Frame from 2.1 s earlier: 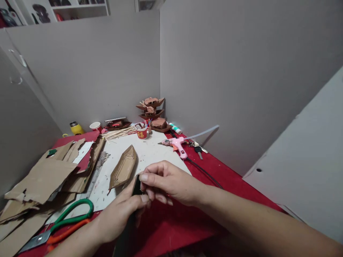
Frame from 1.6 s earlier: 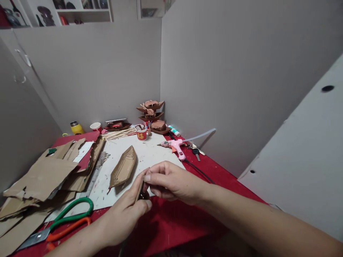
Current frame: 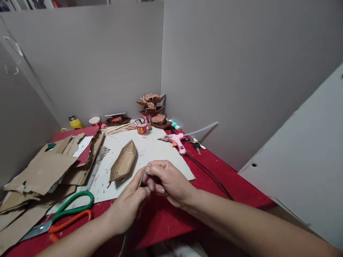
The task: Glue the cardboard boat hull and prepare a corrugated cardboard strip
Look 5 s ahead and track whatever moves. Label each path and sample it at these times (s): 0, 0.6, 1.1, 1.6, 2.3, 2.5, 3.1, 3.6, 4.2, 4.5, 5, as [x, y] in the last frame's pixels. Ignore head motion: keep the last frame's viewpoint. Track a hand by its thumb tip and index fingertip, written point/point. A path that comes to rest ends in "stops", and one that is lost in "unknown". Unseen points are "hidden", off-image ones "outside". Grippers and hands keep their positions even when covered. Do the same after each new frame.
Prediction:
green-faced corrugated cardboard strip: [140, 187] [121, 207] [133, 180] [130, 172] [134, 177] [133, 178] [137, 179] [136, 187] [134, 189] [132, 184] [132, 193]
left hand: [149, 188]/[154, 184] [97, 141]/[113, 138] [133, 164]/[136, 164] [134, 165]/[135, 166] [132, 164]/[130, 175] [128, 159]/[129, 170] [131, 163]/[139, 161] [138, 167]/[142, 159] [131, 164]/[133, 177] [126, 161]/[135, 165] [132, 167]/[139, 155]
right hand: [147, 172]/[145, 179] [128, 189]/[130, 187] [133, 171]/[136, 173] [132, 178]/[132, 182] [133, 173]/[138, 174] [134, 173]/[137, 175] [133, 167]/[137, 173] [131, 163]/[131, 166] [129, 168]/[136, 177] [127, 160]/[131, 167] [127, 163]/[133, 168]

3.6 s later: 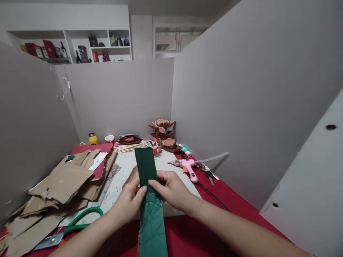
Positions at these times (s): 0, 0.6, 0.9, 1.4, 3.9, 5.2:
green-faced corrugated cardboard strip: [151, 207] [148, 209] [146, 203] [147, 212] [137, 216] [139, 231]
left hand: [153, 186]/[156, 180] [147, 183]/[147, 197] [143, 179]/[150, 185] [149, 185]/[154, 176] [134, 183]/[138, 178] [145, 183]/[153, 192]
right hand: [147, 182]/[146, 185] [144, 187]/[149, 198] [143, 179]/[145, 186] [145, 181]/[147, 187] [132, 178]/[126, 173] [135, 175]/[135, 180]

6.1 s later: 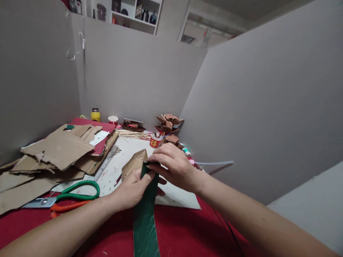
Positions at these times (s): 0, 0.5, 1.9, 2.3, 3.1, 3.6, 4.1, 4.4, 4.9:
green-faced corrugated cardboard strip: [145, 218] [145, 217] [144, 221] [146, 220] [143, 226] [150, 223] [145, 219] [141, 219] [146, 206]
green and tan paper liner: hidden hidden hidden hidden [152, 181] [154, 181] [157, 181] [158, 181] [177, 169]
left hand: [158, 170]/[161, 180] [158, 170]/[160, 177] [161, 175]/[160, 182] [161, 178]/[158, 179] [163, 180]/[161, 184] [166, 188]/[162, 188] [160, 181]/[161, 200] [161, 179]/[159, 192] [164, 185]/[159, 187]
right hand: [151, 165]/[149, 163] [150, 161]/[151, 166] [156, 171]/[156, 178] [154, 170]/[156, 170] [159, 185]/[161, 191] [159, 175]/[160, 179] [164, 173]/[165, 181] [165, 186]/[165, 193] [172, 171]/[169, 170]

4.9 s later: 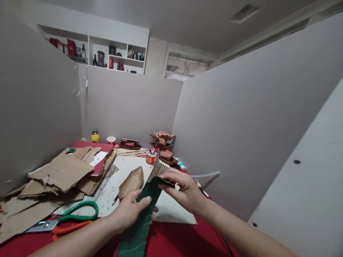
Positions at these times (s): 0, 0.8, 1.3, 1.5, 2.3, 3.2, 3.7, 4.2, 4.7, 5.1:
green-faced corrugated cardboard strip: [140, 218] [134, 221] [139, 219] [138, 219] [142, 215] [150, 201] [151, 193] [165, 182] [166, 187] [165, 182]
green and tan paper liner: [163, 181] [156, 205] [162, 198] [159, 201] [157, 202] [160, 207] [158, 223] [171, 209] [164, 231] [167, 221]
left hand: [154, 196]/[153, 201] [153, 193]/[154, 198] [154, 197]/[154, 200] [154, 197]/[154, 200] [155, 201]/[156, 201] [157, 203]/[156, 207] [157, 202]/[156, 209] [158, 204]/[158, 208] [160, 204]/[157, 210] [162, 208]/[162, 212]
right hand: [160, 184]/[158, 183] [157, 203]/[149, 199] [154, 192]/[150, 191] [153, 198]/[150, 193] [157, 193]/[150, 189] [157, 199]/[151, 191] [158, 210]/[151, 207] [163, 205]/[159, 190] [163, 215]/[155, 210] [159, 204]/[152, 195]

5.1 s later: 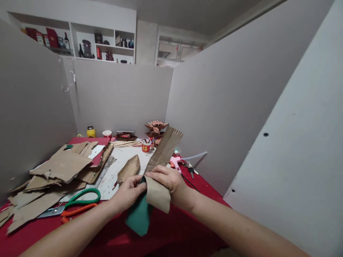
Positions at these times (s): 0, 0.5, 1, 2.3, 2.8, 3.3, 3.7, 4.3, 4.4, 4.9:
green-faced corrugated cardboard strip: [155, 164] [158, 166] [151, 172] [156, 154] [151, 153] [96, 133] [111, 163] [141, 165] [134, 162] [124, 161]
green and tan paper liner: [158, 194] [154, 204] [160, 197] [172, 194] [171, 193] hidden hidden hidden hidden hidden
left hand: [153, 185]/[155, 189] [151, 184]/[149, 192] [156, 199]/[159, 197] [142, 186]/[144, 182] [131, 181]/[133, 176] [99, 150]/[100, 148] [109, 180]/[111, 180] [101, 168]/[108, 156] [97, 164]/[104, 151] [125, 163]/[129, 170]
right hand: [151, 182]/[145, 176] [152, 192]/[143, 188] [153, 188]/[146, 179] [155, 176]/[153, 170] [154, 166]/[150, 164] unknown

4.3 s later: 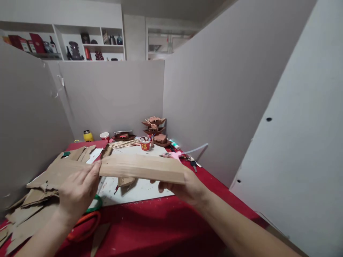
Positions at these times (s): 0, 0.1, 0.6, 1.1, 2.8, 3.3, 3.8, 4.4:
green-faced corrugated cardboard strip: [138, 168] [131, 165] [120, 165] [126, 188] [154, 183] [155, 169] [153, 175] [136, 185]
cardboard boat hull: [126, 183] [126, 183] [126, 183] [126, 183] [126, 183] [126, 159] [117, 153] [117, 147]
left hand: [97, 176]/[103, 162] [93, 171]/[98, 157] [123, 167]/[127, 174] [134, 174]/[140, 188] unknown
right hand: [167, 163]/[155, 161] [165, 158]/[155, 168] [147, 139]/[141, 149] [140, 144]/[145, 159] [144, 168]/[144, 172] [149, 159]/[150, 163] [146, 163]/[147, 167] [146, 158]/[146, 164]

